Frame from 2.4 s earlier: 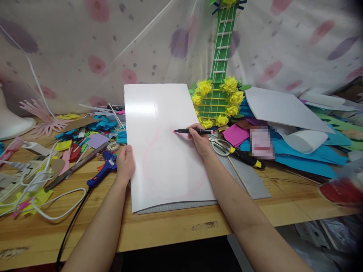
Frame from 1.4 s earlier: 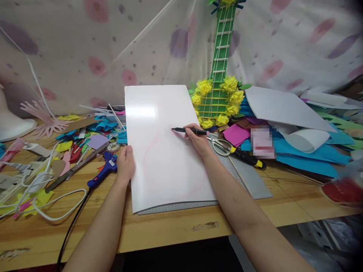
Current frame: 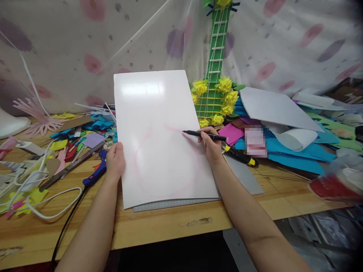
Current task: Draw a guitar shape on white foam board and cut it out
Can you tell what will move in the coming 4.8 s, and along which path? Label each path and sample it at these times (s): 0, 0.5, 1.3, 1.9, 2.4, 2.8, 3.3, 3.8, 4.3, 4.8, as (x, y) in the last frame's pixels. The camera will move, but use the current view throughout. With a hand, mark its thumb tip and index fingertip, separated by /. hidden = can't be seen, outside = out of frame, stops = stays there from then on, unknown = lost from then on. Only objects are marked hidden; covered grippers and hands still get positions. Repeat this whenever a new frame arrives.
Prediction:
white foam board: (158, 134) (155, 134) (141, 125) (150, 129) (149, 127) (148, 126) (148, 126) (154, 133) (154, 139) (154, 139)
black marker with pink tip: (204, 135) (192, 132) (207, 129) (181, 138) (174, 136) (185, 138) (192, 140) (195, 125) (189, 127) (191, 128)
left hand: (122, 142)/(125, 150) (121, 142)/(124, 148) (107, 144)/(113, 150) (113, 145)/(119, 151) (113, 145)/(118, 151) (113, 145)/(118, 152) (113, 145)/(119, 152) (110, 132)/(114, 139) (112, 127)/(114, 135) (110, 128)/(111, 137)
right hand: (202, 132)/(199, 132) (188, 132)/(187, 129) (204, 129)/(204, 120) (178, 138)/(178, 131) (170, 136)/(170, 129) (184, 135)/(182, 131) (189, 137)/(187, 133) (190, 121)/(189, 125) (183, 125)/(182, 128) (185, 126)/(185, 130)

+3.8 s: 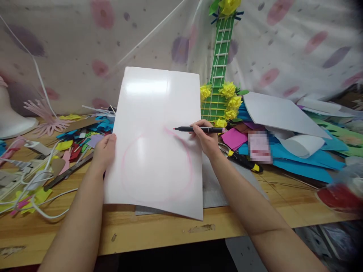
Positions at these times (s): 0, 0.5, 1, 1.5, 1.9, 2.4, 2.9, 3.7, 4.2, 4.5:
white foam board: (158, 136) (157, 142) (157, 142) (157, 142) (156, 142) (153, 139) (152, 139) (150, 137) (145, 129) (141, 119)
black marker with pink tip: (199, 129) (193, 131) (195, 132) (197, 133) (200, 136) (200, 141) (202, 140) (200, 140) (209, 139) (203, 152)
left hand: (115, 134)/(118, 141) (116, 129)/(118, 137) (115, 130)/(116, 139) (115, 131)/(116, 139) (114, 132)/(115, 140) (111, 133)/(112, 139) (110, 133)/(112, 140) (109, 134)/(111, 140) (101, 132)/(104, 140) (96, 134)/(100, 143)
right hand: (193, 125)/(192, 129) (186, 129)/(186, 132) (189, 130)/(188, 134) (190, 132)/(190, 135) (194, 135)/(194, 138) (194, 139)/(192, 142) (195, 137)/(194, 140) (195, 138)/(194, 140) (210, 134)/(206, 134) (198, 147)/(196, 145)

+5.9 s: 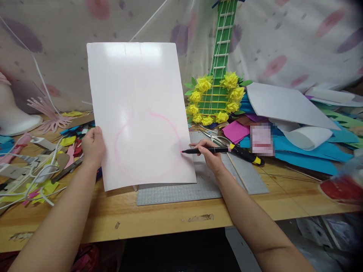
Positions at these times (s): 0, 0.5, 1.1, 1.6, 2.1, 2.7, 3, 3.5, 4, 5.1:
white foam board: (141, 113) (139, 112) (138, 113) (138, 110) (140, 109) (134, 106) (134, 103) (135, 101) (135, 102) (133, 98)
black marker with pink tip: (206, 150) (204, 152) (201, 157) (197, 159) (209, 135) (202, 159) (202, 156) (202, 157) (202, 159) (196, 171)
left hand: (98, 128)/(101, 138) (96, 128)/(101, 138) (96, 128)/(100, 138) (95, 128)/(100, 137) (94, 124)/(98, 134) (88, 125)/(93, 135) stops
right hand: (199, 146)/(197, 151) (197, 149)/(196, 153) (192, 154)/(194, 159) (189, 157)/(192, 163) (205, 127)/(200, 133) (195, 155)/(193, 154) (195, 153)/(194, 151) (196, 153)/(194, 153) (195, 157)/(192, 156) (189, 167)/(188, 171)

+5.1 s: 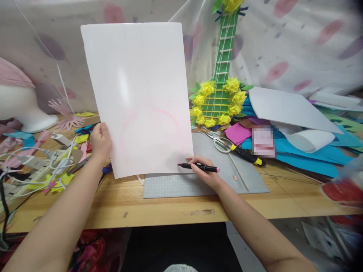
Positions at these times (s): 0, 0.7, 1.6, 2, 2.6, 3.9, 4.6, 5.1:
white foam board: (142, 100) (141, 104) (140, 108) (135, 112) (129, 111) (130, 102) (129, 101) (129, 100)
black marker with pink tip: (199, 167) (196, 168) (194, 172) (190, 170) (190, 140) (177, 159) (178, 158) (189, 147)
left hand: (103, 123)/(107, 133) (103, 125)/(107, 134) (102, 127)/(106, 136) (100, 129)/(104, 138) (96, 127)/(101, 135) stops
right hand: (192, 163)/(191, 167) (187, 166)/(186, 168) (188, 169)/(186, 168) (184, 168)/(183, 167) (185, 137)/(185, 138) (171, 160)/(170, 159) (174, 157)/(172, 157) (185, 146)/(183, 145)

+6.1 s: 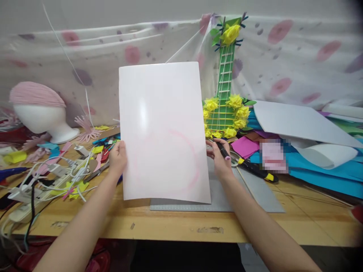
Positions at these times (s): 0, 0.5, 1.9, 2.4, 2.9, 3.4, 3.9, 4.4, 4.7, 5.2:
white foam board: (163, 132) (173, 145) (174, 153) (174, 149) (179, 144) (178, 144) (175, 143) (172, 142) stops
black marker with pink tip: (222, 150) hidden (221, 151) (229, 149) (186, 144) (175, 161) (195, 156) (204, 140) (198, 137) (203, 134)
left hand: (123, 142)/(126, 148) (133, 149)/(134, 157) unknown

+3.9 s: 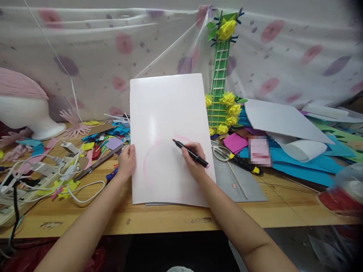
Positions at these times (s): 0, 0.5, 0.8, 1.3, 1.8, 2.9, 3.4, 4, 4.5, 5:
white foam board: (171, 139) (168, 138) (167, 138) (166, 136) (166, 136) (143, 129) (163, 161) (159, 165) (159, 170) (159, 170)
black marker with pink tip: (191, 153) (199, 136) (194, 134) (199, 131) (199, 128) (199, 141) (208, 131) (201, 143) (184, 154) (180, 155)
left hand: (133, 146)/(133, 153) (130, 141)/(131, 150) (129, 141)/(130, 149) (128, 141)/(129, 149) (127, 141)/(129, 148) (119, 152)/(123, 157) (68, 149)/(79, 147) (105, 163)/(106, 168) (105, 167)/(101, 164) (105, 167)/(101, 164)
right hand: (184, 149)/(186, 148) (191, 137)/(193, 136) (185, 137)/(187, 134) (188, 133)/(192, 134) (188, 131)/(193, 132) (195, 136)/(196, 132) (202, 132)/(202, 128) (196, 139)/(193, 139) (179, 151)/(181, 155) (176, 152)/(178, 155)

